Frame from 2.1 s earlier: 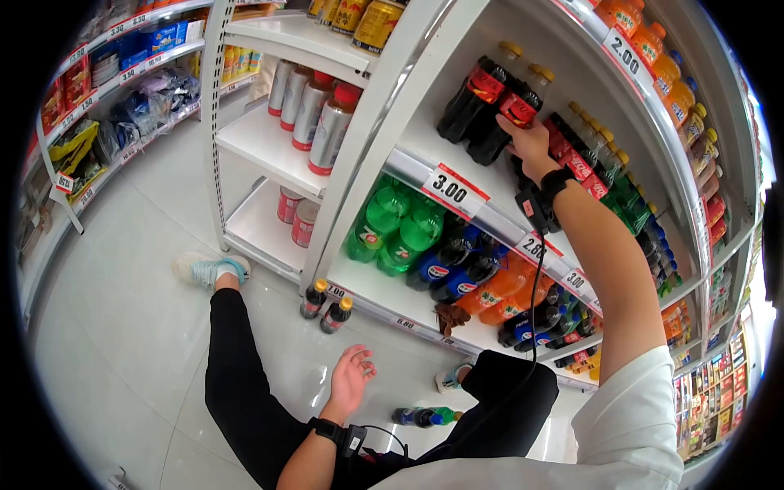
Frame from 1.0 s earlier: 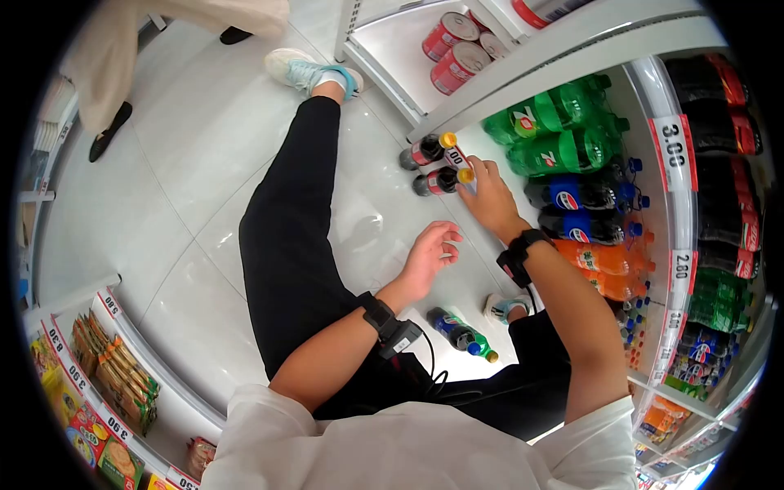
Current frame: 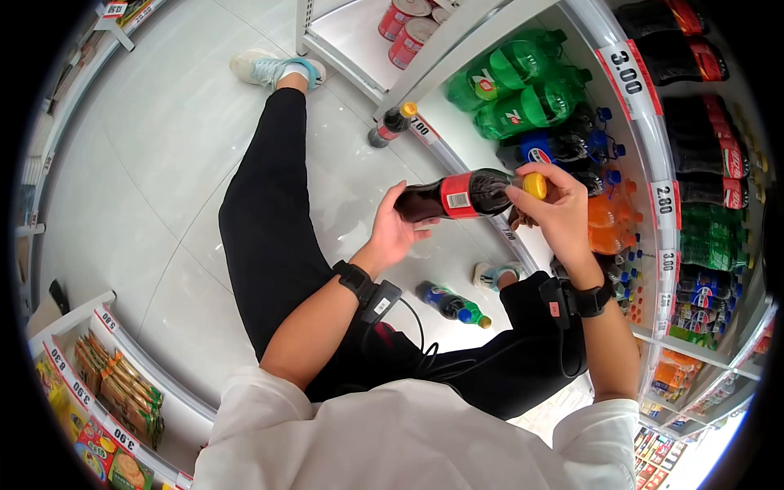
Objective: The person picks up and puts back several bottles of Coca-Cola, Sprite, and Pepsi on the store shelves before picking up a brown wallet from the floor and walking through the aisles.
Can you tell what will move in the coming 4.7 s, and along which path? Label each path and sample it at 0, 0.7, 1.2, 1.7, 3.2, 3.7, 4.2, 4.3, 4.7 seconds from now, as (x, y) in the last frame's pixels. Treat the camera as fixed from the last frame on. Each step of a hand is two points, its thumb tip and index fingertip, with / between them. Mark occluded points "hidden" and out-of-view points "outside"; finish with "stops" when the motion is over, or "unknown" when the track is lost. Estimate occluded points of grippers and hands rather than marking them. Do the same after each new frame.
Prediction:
Coca-Cola bottle with yellow cap: (466, 196) (474, 196) (718, 92) (694, 43) (694, 66) stops
Coca-Cola bottle with yellow cap: (391, 125) (391, 125) (391, 125) (391, 125) (391, 125) (391, 125) (393, 140) (403, 149) (518, 227)
left hand: (405, 180)/(425, 189) (436, 199)/(465, 224) (421, 193)/(441, 197) (416, 193)/(434, 195) (411, 190)/(428, 188) (402, 181)/(419, 178) (403, 175)/(414, 172) (408, 183)/(405, 175) (512, 258)/(510, 215)
right hand: (510, 190)/(515, 173) (449, 238)/(466, 194) unknown

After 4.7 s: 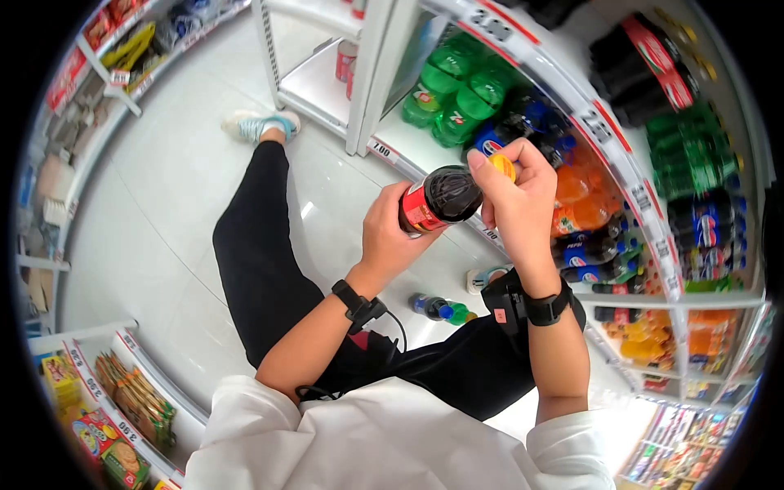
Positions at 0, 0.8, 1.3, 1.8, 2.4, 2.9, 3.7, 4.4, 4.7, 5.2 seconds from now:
Coca-Cola bottle with yellow cap: (446, 198) (544, 59) outside outside outside outside outside hidden hidden hidden
left hand: (441, 225)/(413, 180) (638, 99)/(606, 76) (673, 38)/outside (613, 12)/outside (601, 4)/outside (596, 2)/outside (603, 6)/outside (525, 247)/(516, 240) (459, 320)/(466, 299) (462, 320)/(468, 314)
right hand: (471, 153)/(488, 167) (554, 193)/(577, 147) (581, 172)/(585, 147) (592, 195)/(586, 170) (588, 198)/(581, 180) (585, 197)/(574, 182) (565, 191)/(553, 179) (672, 224)/(663, 216) (627, 208)/(616, 213) (604, 199)/(594, 206)

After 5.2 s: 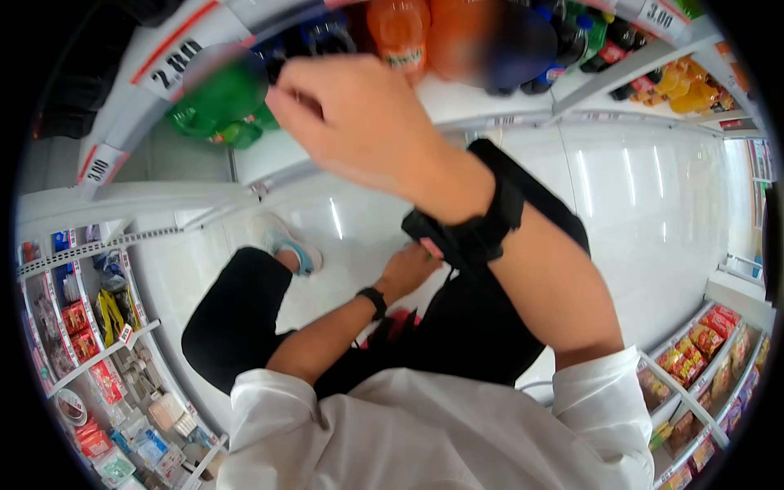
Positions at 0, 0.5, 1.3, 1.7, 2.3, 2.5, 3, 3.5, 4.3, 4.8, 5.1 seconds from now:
green Sprite bottle: (430, 251) (427, 249) (277, 243) (293, 125) (227, 101) (159, 84) hidden hidden hidden hidden hidden
Pepsi bottle with blue cap: hidden hidden (191, 401) (236, 333) (265, 308) (274, 300) (298, 280) (266, 297) (279, 291) (288, 292) (288, 287)
left hand: (435, 261)/(437, 250) (410, 254)/(422, 240) (240, 279)/(195, 195) (261, 250)/(248, 200) (296, 219)/(293, 184) (300, 203)/(303, 180) (288, 216)/(301, 206) (268, 234)/(283, 226) (288, 237)/(302, 227) (295, 239)/(312, 229) (296, 239)/(314, 230)
right hand: (280, 99)/(303, 109) (276, 134)/(291, 131) (299, 266)/(277, 200) (251, 233)/(246, 95) outside/(164, 57) unknown

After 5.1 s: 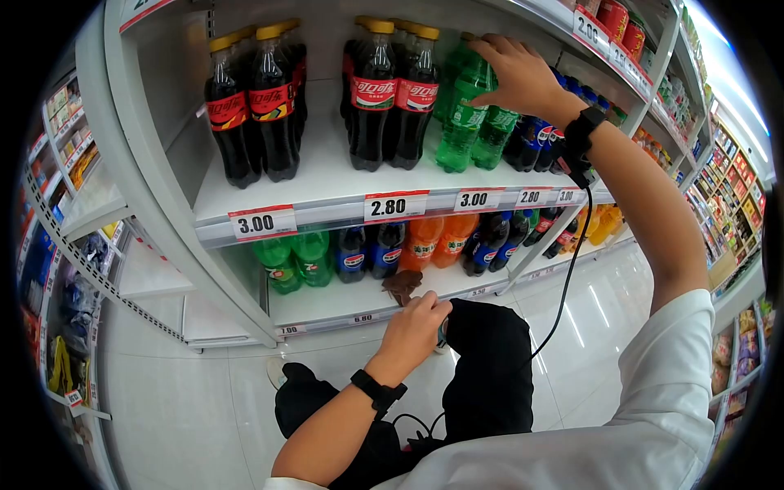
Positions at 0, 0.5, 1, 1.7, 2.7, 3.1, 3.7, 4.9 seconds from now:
green Sprite bottle: (466, 108) (459, 104) (464, 103) (464, 103) (464, 103) (464, 103) (463, 102) (450, 102)
Pepsi bottle with blue cap: (441, 331) (441, 331) (436, 325) (424, 329) (500, 249) (447, 275) (469, 286) (404, 301)
left hand: (433, 315)/(444, 309) (433, 316)/(445, 308) (423, 304)/(435, 296) (449, 293)/(436, 261) (500, 297)/(480, 261) (490, 281)/(477, 254) (480, 274)/(478, 247) (448, 288)/(429, 266)
right hand: (480, 91)/(472, 38) (469, 88)/(470, 39) (458, 307)/(448, 277) (420, 351)/(417, 318) (562, 215)/(534, 187) (541, 96)/(532, 97) (464, 51)/(475, 50) (509, 123)/(525, 114)

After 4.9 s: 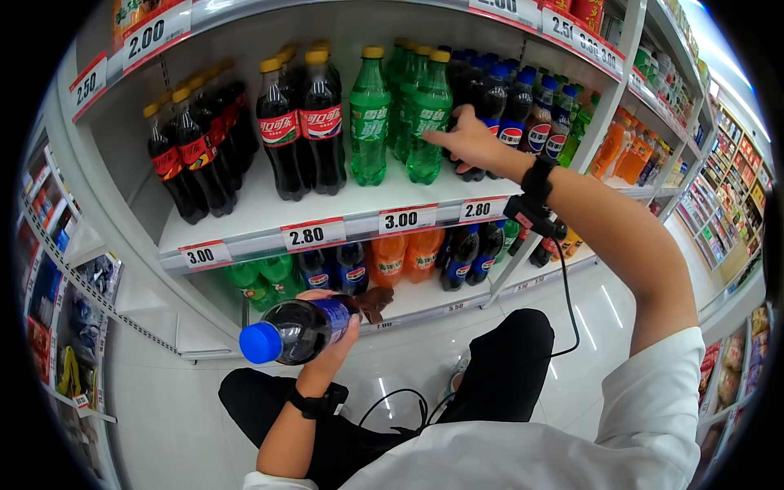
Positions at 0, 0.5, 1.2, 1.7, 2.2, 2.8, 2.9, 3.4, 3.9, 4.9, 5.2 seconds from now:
Pepsi bottle with blue cap: (306, 328) (290, 333) (291, 338) (286, 342) (277, 348) (285, 348) (285, 346) (296, 338) (316, 317) (302, 312) (295, 315)
green Sprite bottle: (429, 119) (427, 119) (412, 117) stops
left hand: (357, 317)/(330, 296) (342, 323)/(315, 307) (340, 330)/(316, 313) (334, 336)/(307, 318) (328, 342)/(301, 327) (332, 343)/(305, 326) (333, 342)/(306, 325) (341, 335)/(314, 318) (361, 320)/(339, 299) (352, 314)/(329, 298) (344, 317)/(323, 303)
right hand: (425, 132)/(456, 116) (414, 145)/(426, 127) (405, 150)/(409, 132) (437, 110)/(435, 121) (433, 103)/(416, 122) (425, 107)/(406, 128) (427, 106)/(409, 128) (425, 101)/(408, 123) (410, 97)/(389, 116) (408, 94)/(386, 117) unknown

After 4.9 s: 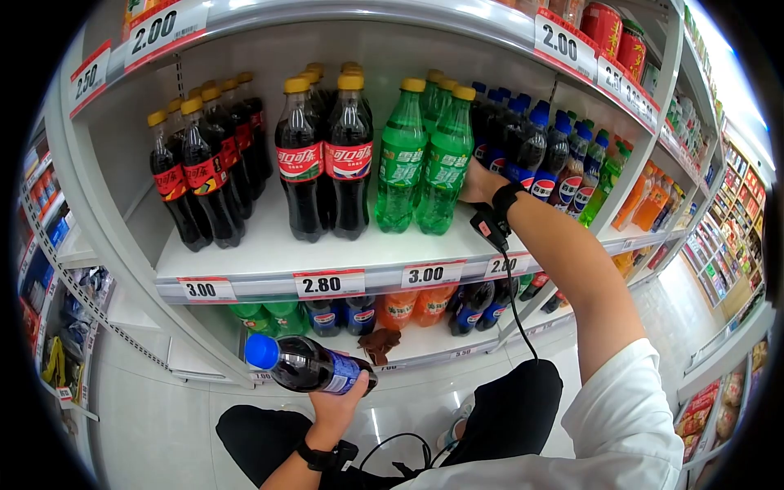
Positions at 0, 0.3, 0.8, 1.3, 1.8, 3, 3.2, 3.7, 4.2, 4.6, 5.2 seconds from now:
Pepsi bottle with blue cap: (312, 366) (304, 368) (296, 370) (294, 370) (297, 368) (297, 370) (299, 370) (302, 368) (353, 350) (406, 359) (451, 356)
left hand: (368, 372)/(343, 354) (359, 374)/(335, 357) (350, 375)/(326, 359) (347, 375)/(324, 359) (350, 376)/(327, 360) (350, 378)/(327, 362) (351, 379)/(329, 364) (355, 379)/(334, 365) (407, 381)/(391, 359) (418, 384)/(414, 358) (455, 393)/(443, 358)

